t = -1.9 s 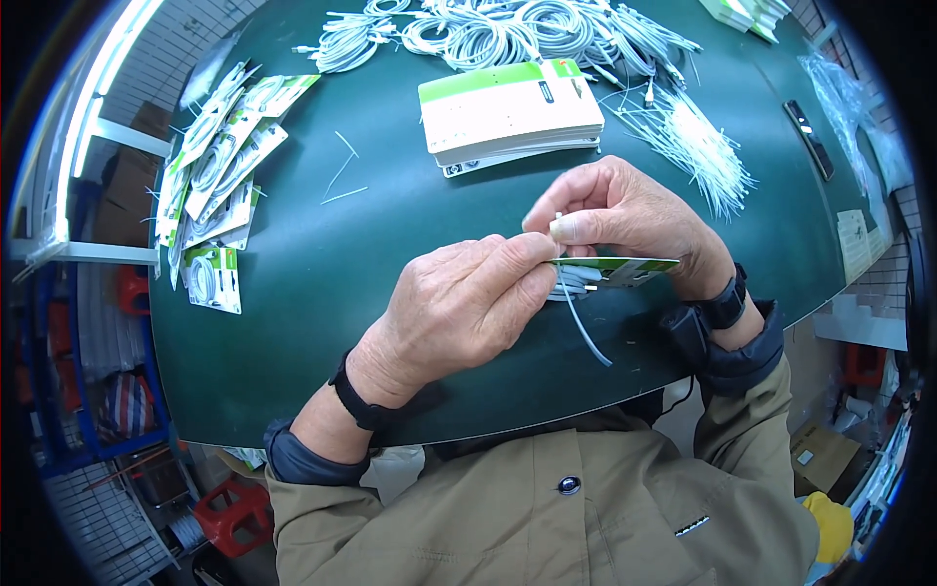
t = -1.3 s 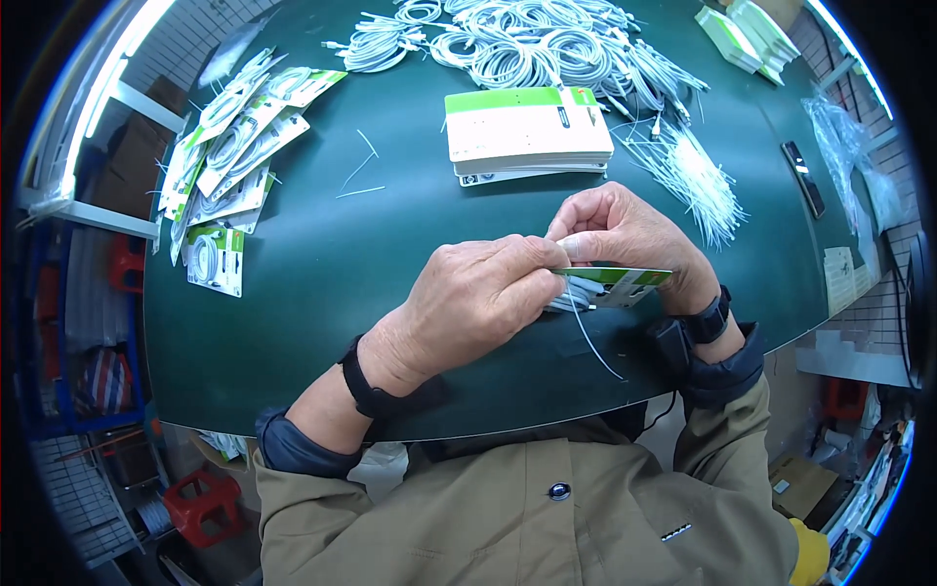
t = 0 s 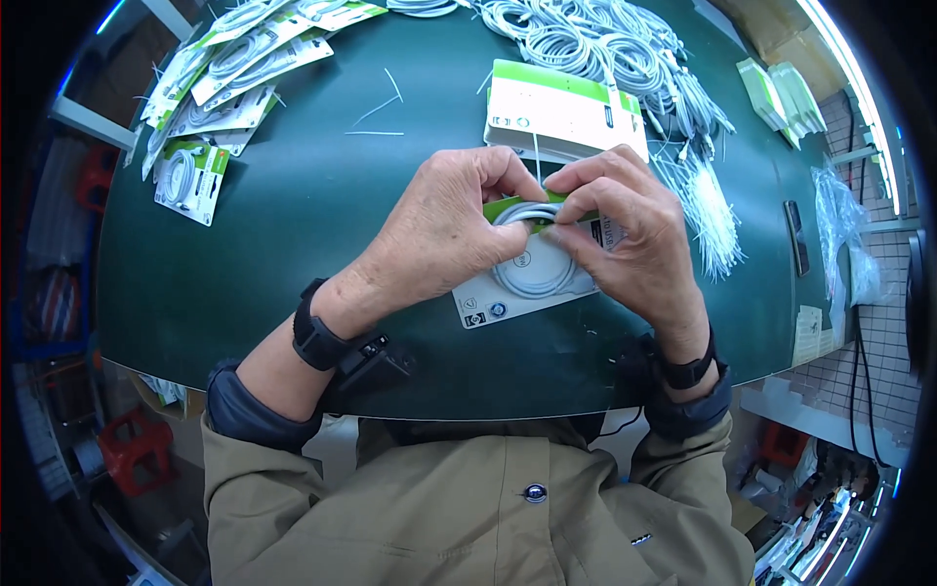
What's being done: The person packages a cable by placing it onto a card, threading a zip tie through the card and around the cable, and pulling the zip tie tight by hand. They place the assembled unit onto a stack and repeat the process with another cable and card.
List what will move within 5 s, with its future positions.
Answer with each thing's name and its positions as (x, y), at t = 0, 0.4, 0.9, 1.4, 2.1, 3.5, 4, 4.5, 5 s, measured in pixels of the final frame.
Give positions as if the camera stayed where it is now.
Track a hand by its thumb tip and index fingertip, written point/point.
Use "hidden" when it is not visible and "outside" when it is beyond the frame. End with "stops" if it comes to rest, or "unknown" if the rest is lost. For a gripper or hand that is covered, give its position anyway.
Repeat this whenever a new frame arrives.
green and white packaging card: (545, 264) (546, 281) (550, 295) (549, 297) (552, 298) (544, 276) (541, 266) (538, 271) (534, 275)
coiled white USB cable: (533, 252) (539, 274) (542, 286) (542, 286) (546, 290) (531, 270) (532, 261) (532, 266) (532, 269)
white zip tie: (537, 161) (552, 173) (573, 185) (566, 182) (573, 181) (557, 239) (563, 230) (563, 241) (556, 244)
left hand: (516, 223)/(528, 207) (521, 246)/(534, 232) (526, 256)/(534, 246) (528, 255)/(531, 243) (528, 259)/(536, 248) (522, 239)/(537, 229) (520, 228)/(534, 221) (515, 234)/(532, 226) (514, 238)/(531, 229)
right hand: (556, 234)/(569, 217) (566, 217)/(564, 194) (557, 215)/(556, 210) (548, 212)/(561, 207) (548, 209)/(564, 204) (570, 277)/(555, 252) (571, 256)/(559, 245) (568, 281)/(569, 270) (563, 281)/(564, 275)

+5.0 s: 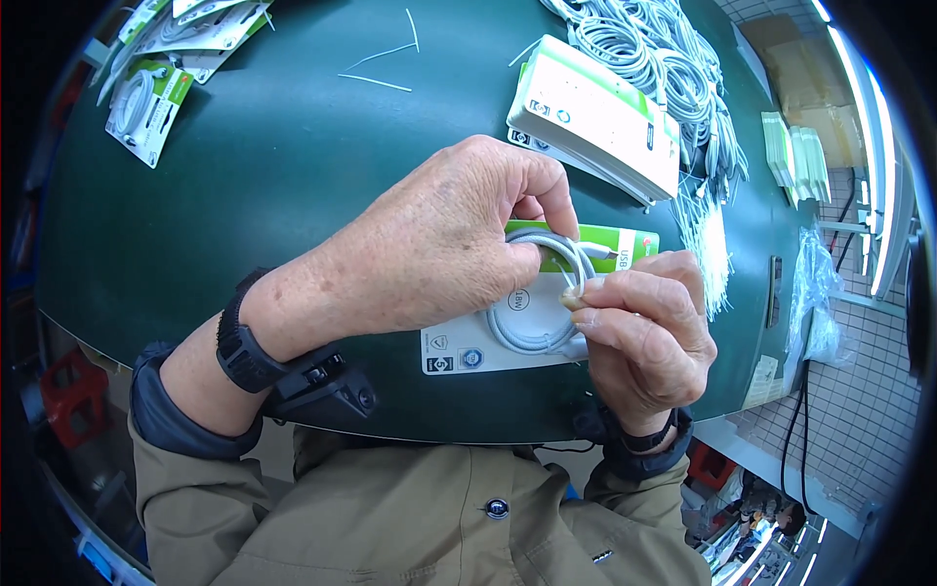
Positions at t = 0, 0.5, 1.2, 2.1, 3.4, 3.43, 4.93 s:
green and white packaging card: (539, 300) (538, 294) hidden (538, 289) (534, 296) (534, 296) (530, 319)
white zip tie: (575, 272) (574, 270) (572, 265) (576, 265) (566, 253) (563, 253) (581, 285)
right hand: (570, 314)/(581, 315) (571, 301)/(580, 304) (568, 287)/(585, 286) (573, 287)/(591, 283) (602, 270)/(587, 245) (593, 279)/(576, 254) (568, 318)/(587, 324)

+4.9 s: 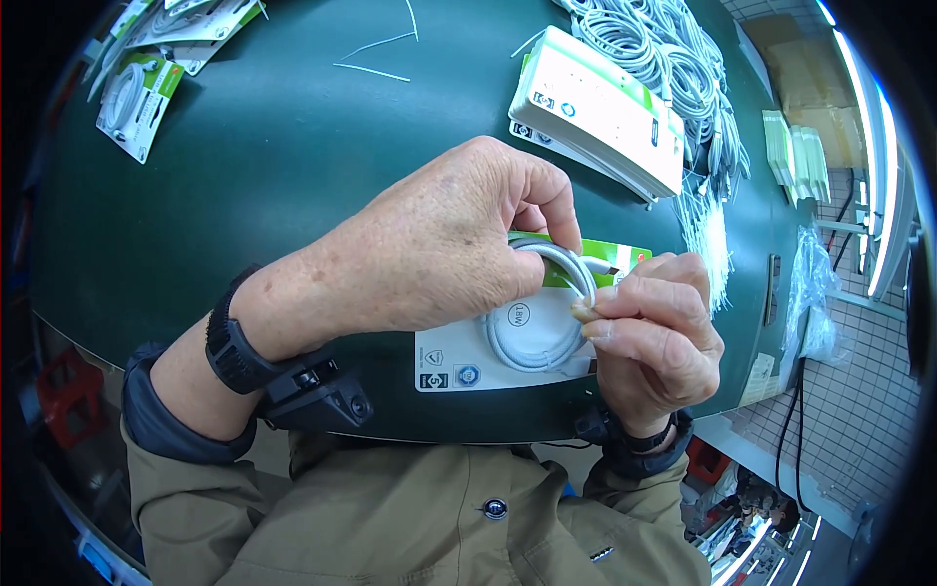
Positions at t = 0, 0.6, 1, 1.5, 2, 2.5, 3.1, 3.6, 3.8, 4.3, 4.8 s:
green and white packaging card: (533, 318) (534, 318) (531, 313) (541, 293) (588, 290) (590, 268) (584, 327) (577, 338) (564, 323) (558, 140) (611, 387)
coiled white USB cable: (537, 306) (538, 307) (534, 302) (526, 285) (519, 282) (536, 258) (539, 318) (546, 322) (532, 315) (506, 159) (567, 400)
white zip tie: (586, 284) (587, 283) (571, 264) (541, 246) (518, 226) (530, 206) (570, 239) (554, 250) (535, 233) (502, 103) (587, 359)
left hand: (522, 266)/(550, 260) (527, 268)/(554, 264) (527, 264)/(547, 258) (512, 248)/(536, 239) (522, 227)/(538, 205) (519, 206)/(561, 191) (522, 293)/(595, 280) (527, 318)/(566, 298) (515, 297)/(552, 284) (509, 128)/(524, 94) (576, 398)/(607, 356)
right hand: (572, 318)/(592, 326) (567, 312)/(588, 318) (561, 297)/(573, 289) (620, 244)/(644, 213) (634, 264)/(617, 189) (566, 305)/(598, 212) (584, 238)/(598, 241) (581, 240)/(588, 240) (564, 224)/(565, 222) (665, 143)/(656, 136) (724, 91)/(708, 83)

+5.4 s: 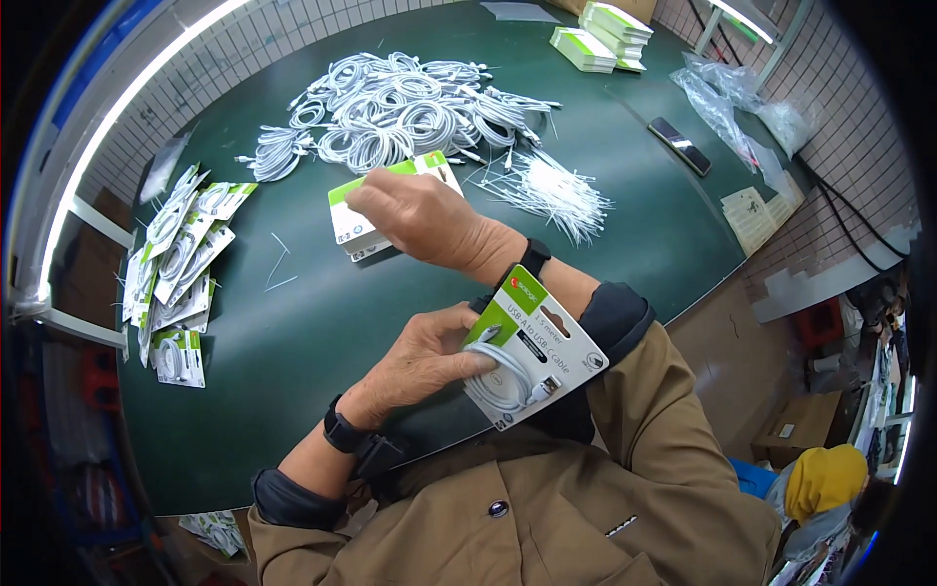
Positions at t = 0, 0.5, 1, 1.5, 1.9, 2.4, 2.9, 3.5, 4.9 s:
green and white packaging card: (527, 349) (525, 335) (364, 168) (328, 147) (351, 149) (359, 152) (345, 134) (343, 177) (391, 270)
coiled white USB cable: (496, 377) (493, 365) (358, 197) (325, 164) (350, 176) (353, 175) (346, 171) (339, 217) (372, 291)
white zip tie: (482, 346) (478, 333) hidden hidden hidden hidden (320, 160) (312, 205) (368, 253)
left hand: (496, 366)/(501, 345) (492, 352)/(501, 331) (346, 208)/(329, 188) (317, 177)/(303, 168) (344, 171)/(325, 160) (343, 179)/(326, 169) (336, 161)/(321, 158) (327, 208)/(317, 199) (378, 293)/(365, 276)
right hand: (367, 203)/(365, 199) (374, 214)/(374, 203) (429, 179)/(423, 178) (346, 348)/(336, 311) (332, 354)/(314, 330) (347, 333)/(325, 310) (345, 343)/(316, 320) (448, 157)/(447, 144) (400, 279)/(397, 263)

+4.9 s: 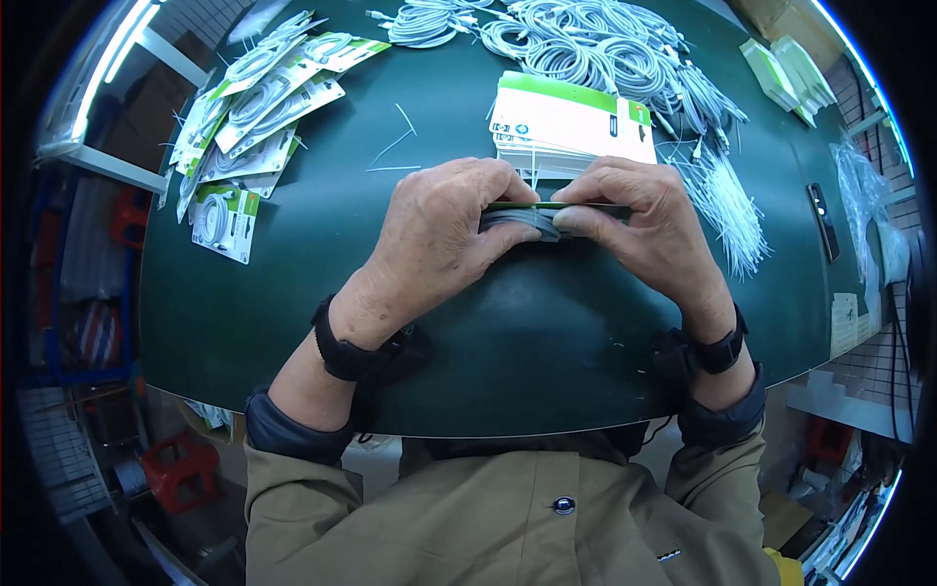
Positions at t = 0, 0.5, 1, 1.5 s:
green and white packaging card: (556, 209) (549, 214) (548, 223) (528, 185)
coiled white USB cable: (521, 224) (514, 214) (522, 230) (536, 190)
white zip tie: (534, 176) (527, 173) (536, 180) (562, 168)
left hand: (528, 230)/(520, 202) (508, 209)/(514, 183) (512, 218)/(526, 176) (515, 169)/(463, 95)
right hand: (563, 225)/(566, 204) (563, 213)/(557, 184) (576, 206)/(569, 149) (557, 208)/(562, 146)

